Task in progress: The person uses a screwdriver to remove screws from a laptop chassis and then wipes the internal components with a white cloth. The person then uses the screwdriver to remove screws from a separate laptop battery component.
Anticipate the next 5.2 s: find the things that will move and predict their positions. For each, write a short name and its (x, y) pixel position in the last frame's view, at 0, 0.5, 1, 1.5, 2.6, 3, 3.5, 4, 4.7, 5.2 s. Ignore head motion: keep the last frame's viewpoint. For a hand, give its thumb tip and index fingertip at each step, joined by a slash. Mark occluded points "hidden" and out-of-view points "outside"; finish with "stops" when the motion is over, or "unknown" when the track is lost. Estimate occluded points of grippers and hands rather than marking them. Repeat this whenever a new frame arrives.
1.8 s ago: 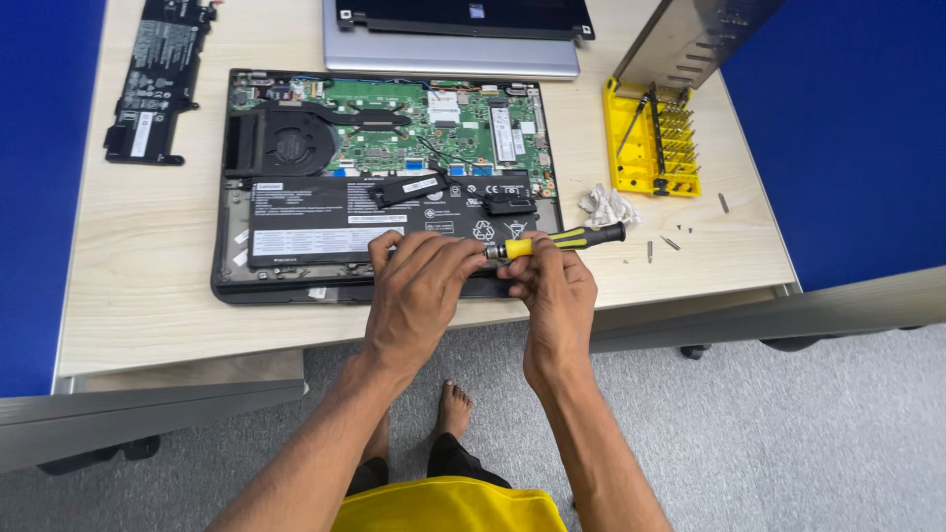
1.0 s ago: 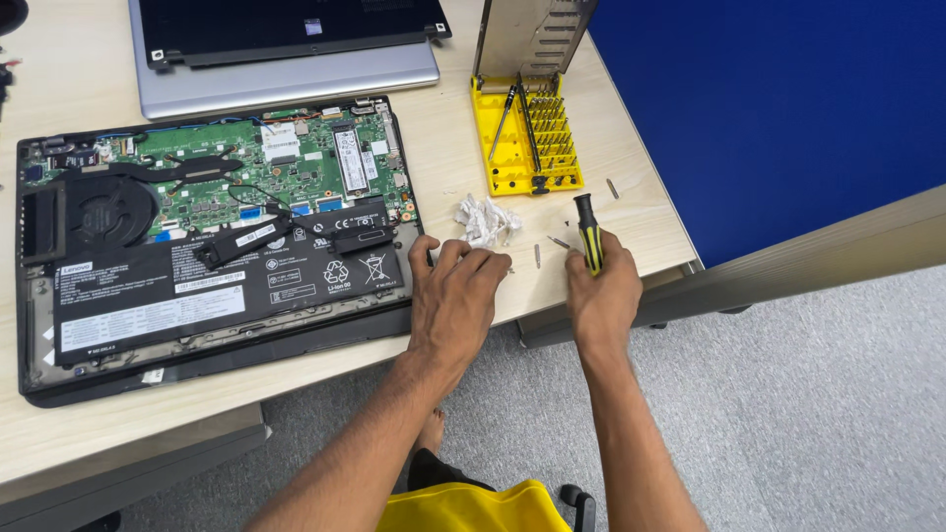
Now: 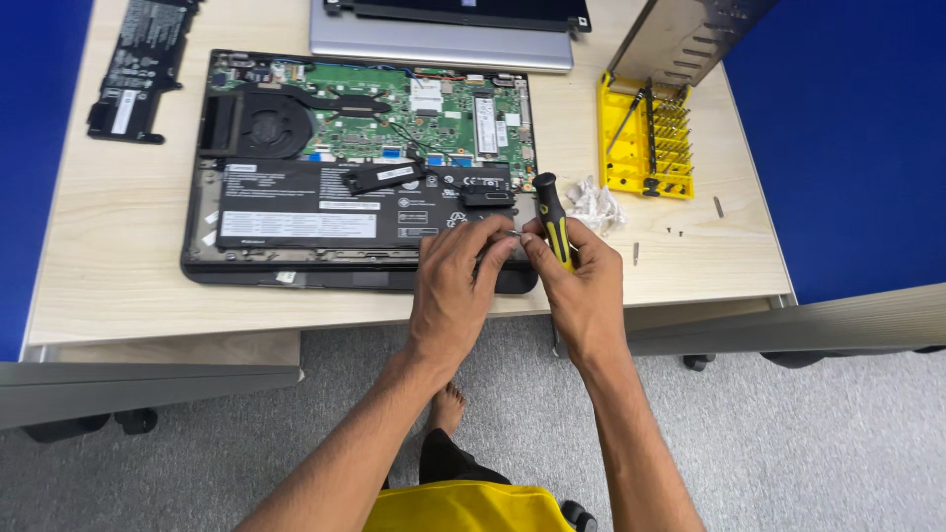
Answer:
yellow and black screwdriver: (556, 233) (522, 214) (483, 215) (477, 217) (419, 221) (418, 219) (424, 210) stops
small metal screwdriver bit: (516, 233) (418, 229) (406, 220) (404, 228) hidden hidden hidden (373, 256) stops
left hand: (510, 245)/(506, 227) (399, 236)/(401, 226) (378, 226)/(386, 220) (385, 236)/(388, 226) (317, 250)/(315, 229) (317, 251)/(316, 227) (316, 251)/(315, 227) (318, 251)/(316, 226) (370, 281)/(355, 250) (359, 262)/(357, 257)
right hand: (526, 239)/(526, 233) (516, 200)/(485, 214) (473, 198)/(449, 214) (456, 204)/(435, 221) (384, 227)/(392, 226) (382, 225)/(390, 226) (389, 211)/(396, 221) (390, 211)/(396, 225) stops

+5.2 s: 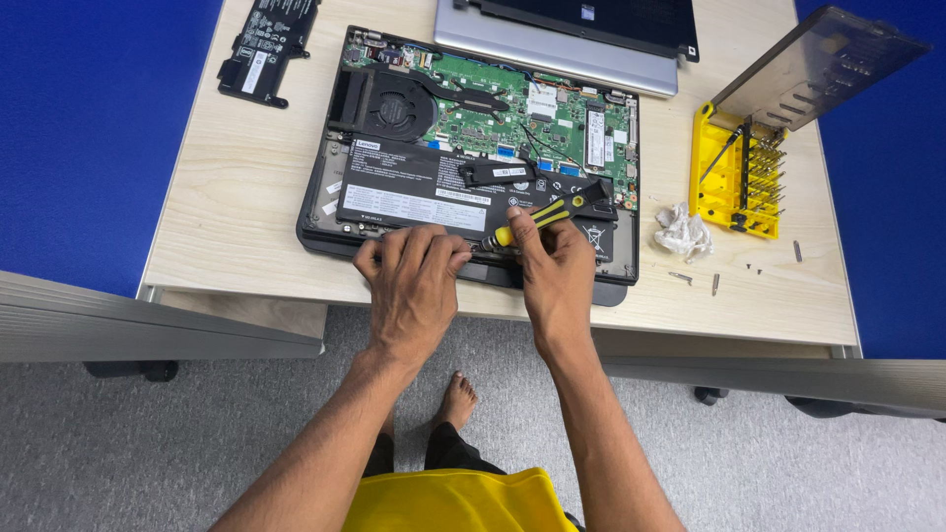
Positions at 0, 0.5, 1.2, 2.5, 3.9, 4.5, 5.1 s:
yellow and black screwdriver: (544, 216) (594, 232) (580, 286) (828, 323) (849, 324) (818, 327) (830, 315)
small metal screwdriver bit: (476, 245) (509, 241) hidden (677, 277) stops
left hand: (464, 255)/(461, 251) (465, 253)/(468, 251) (530, 265)/(531, 259) (735, 311)/(735, 301) (723, 301)/(718, 294) stops
right hand: (517, 212)/(512, 232) (574, 213)/(558, 234) (546, 262)/(540, 283) (768, 306)/(758, 314) (792, 308)/(789, 318) (782, 333)/(787, 322) (788, 331)/(800, 320)

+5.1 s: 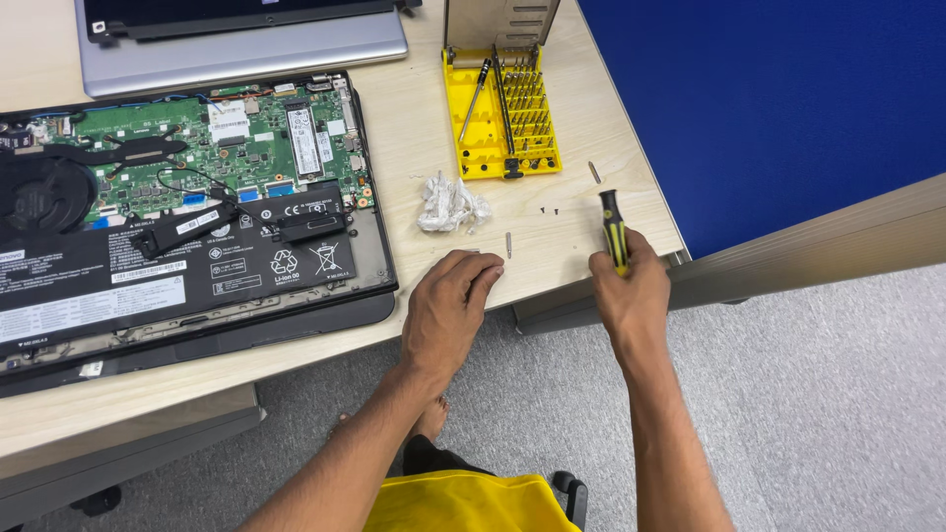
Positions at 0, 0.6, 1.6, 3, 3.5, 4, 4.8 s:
yellow and black screwdriver: (616, 242) (591, 204) (568, 228) stops
crumpled white cloth: (451, 205) (451, 205) (349, 265) (236, 331) (223, 336) (245, 329) (293, 325)
left hand: (498, 276)/(495, 266) (482, 284)/(481, 272) (259, 355)/(242, 328) (197, 384)/(172, 352) (195, 384)/(167, 352) (195, 382)/(170, 352) (153, 382)/(124, 357)
right hand: (602, 265)/(619, 244) (582, 208)/(588, 178) (326, 296)/(332, 260) (212, 383)/(197, 347) (194, 388)/(177, 352) (219, 380)/(206, 349) (228, 344)/(257, 317)

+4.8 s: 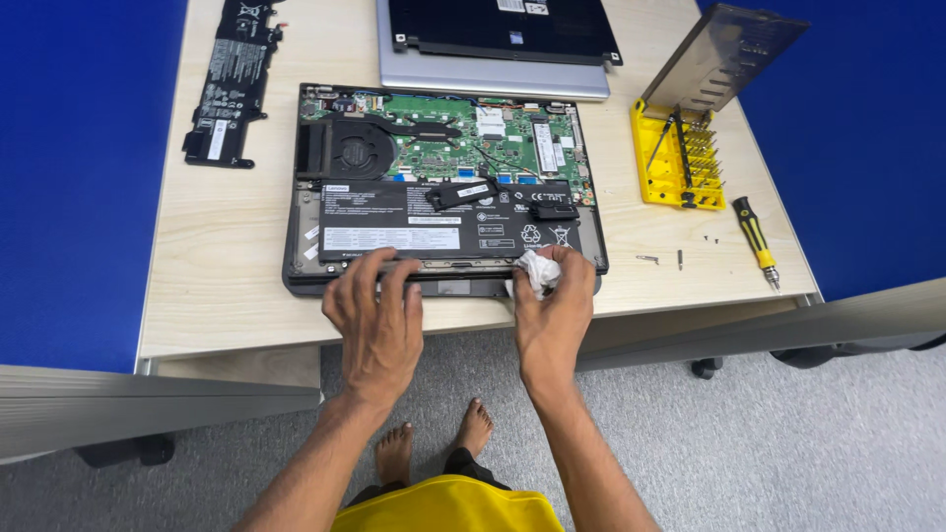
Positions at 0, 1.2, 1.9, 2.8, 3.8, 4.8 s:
crumpled white cloth: (537, 272) (462, 270) (348, 270) (303, 211) (314, 237) (341, 240)
left hand: (420, 294)/(412, 268) (312, 268)/(280, 228) (292, 254)/(299, 238) (288, 253)/(292, 242) (285, 256)/(290, 245) (297, 219)/(300, 202)
right hand: (521, 267)/(545, 251) (458, 278)/(468, 257) (356, 288)/(349, 264) (301, 236)/(308, 209) (319, 224)/(329, 216) (355, 245)/(344, 226)

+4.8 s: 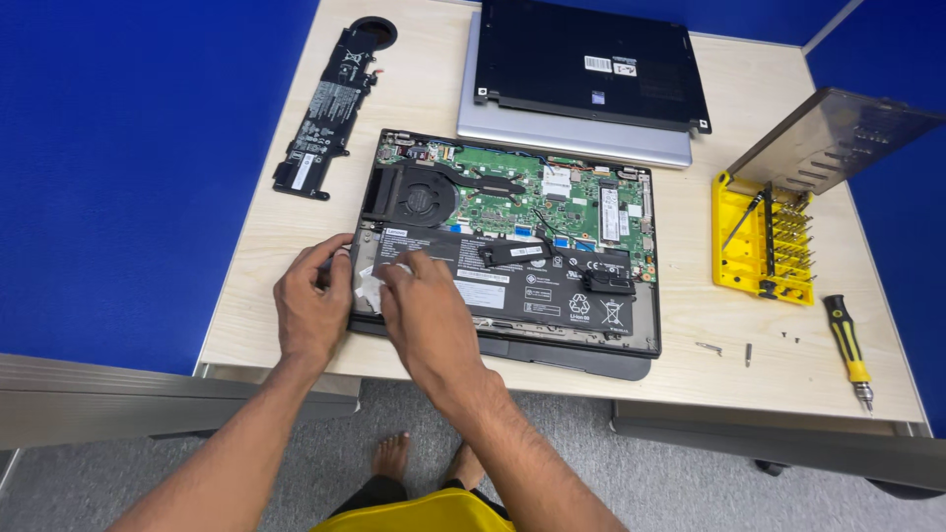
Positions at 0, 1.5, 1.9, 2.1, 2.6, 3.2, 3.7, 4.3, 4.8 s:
crumpled white cloth: (375, 285) (345, 298) (398, 319) (394, 319) (411, 320) (484, 322) (471, 332) (496, 339) (500, 328)
left hand: (344, 254)/(351, 237) (349, 257)/(347, 241) (343, 255)/(344, 242) (343, 256)/(344, 242) (339, 256)/(342, 243) (336, 255)/(339, 243) (366, 260)/(363, 230) (407, 280)/(415, 254) (482, 326)/(493, 308)
right hand: (387, 292)/(381, 271) (351, 319)/(357, 294) (398, 344)/(412, 308) (391, 343)/(404, 309) (411, 342)/(429, 312) (490, 331)/(499, 324) (463, 336)/(482, 315) (508, 340)/(502, 329) (522, 335)/(505, 308)

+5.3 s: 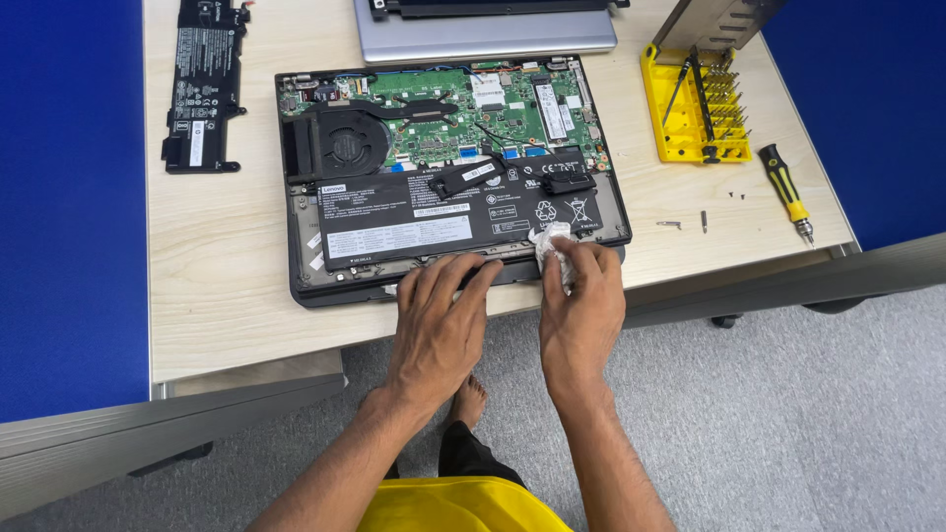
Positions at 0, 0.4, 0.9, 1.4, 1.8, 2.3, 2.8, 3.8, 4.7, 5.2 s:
crumpled white cloth: (553, 245) (554, 244) (569, 243) (643, 189) (614, 183) (594, 186) (585, 185) (655, 196) (610, 191) (624, 201)
left hand: (481, 305)/(494, 267) (481, 317)/(488, 274) (485, 310)/(493, 269) (580, 274)/(607, 239) (584, 264)/(597, 261) (572, 261)/(582, 260) (564, 261)/(571, 263) (567, 251)/(575, 256) (576, 230)/(590, 214) (578, 227)/(594, 209)
right hand: (550, 259)/(556, 244) (544, 243)/(557, 241) (566, 239)/(568, 243) (656, 194)/(648, 167) (621, 210)/(610, 175) (593, 209)/(596, 175) (593, 200)/(599, 180) (641, 190)/(670, 176) (611, 209)/(609, 179) (624, 214)/(622, 183)

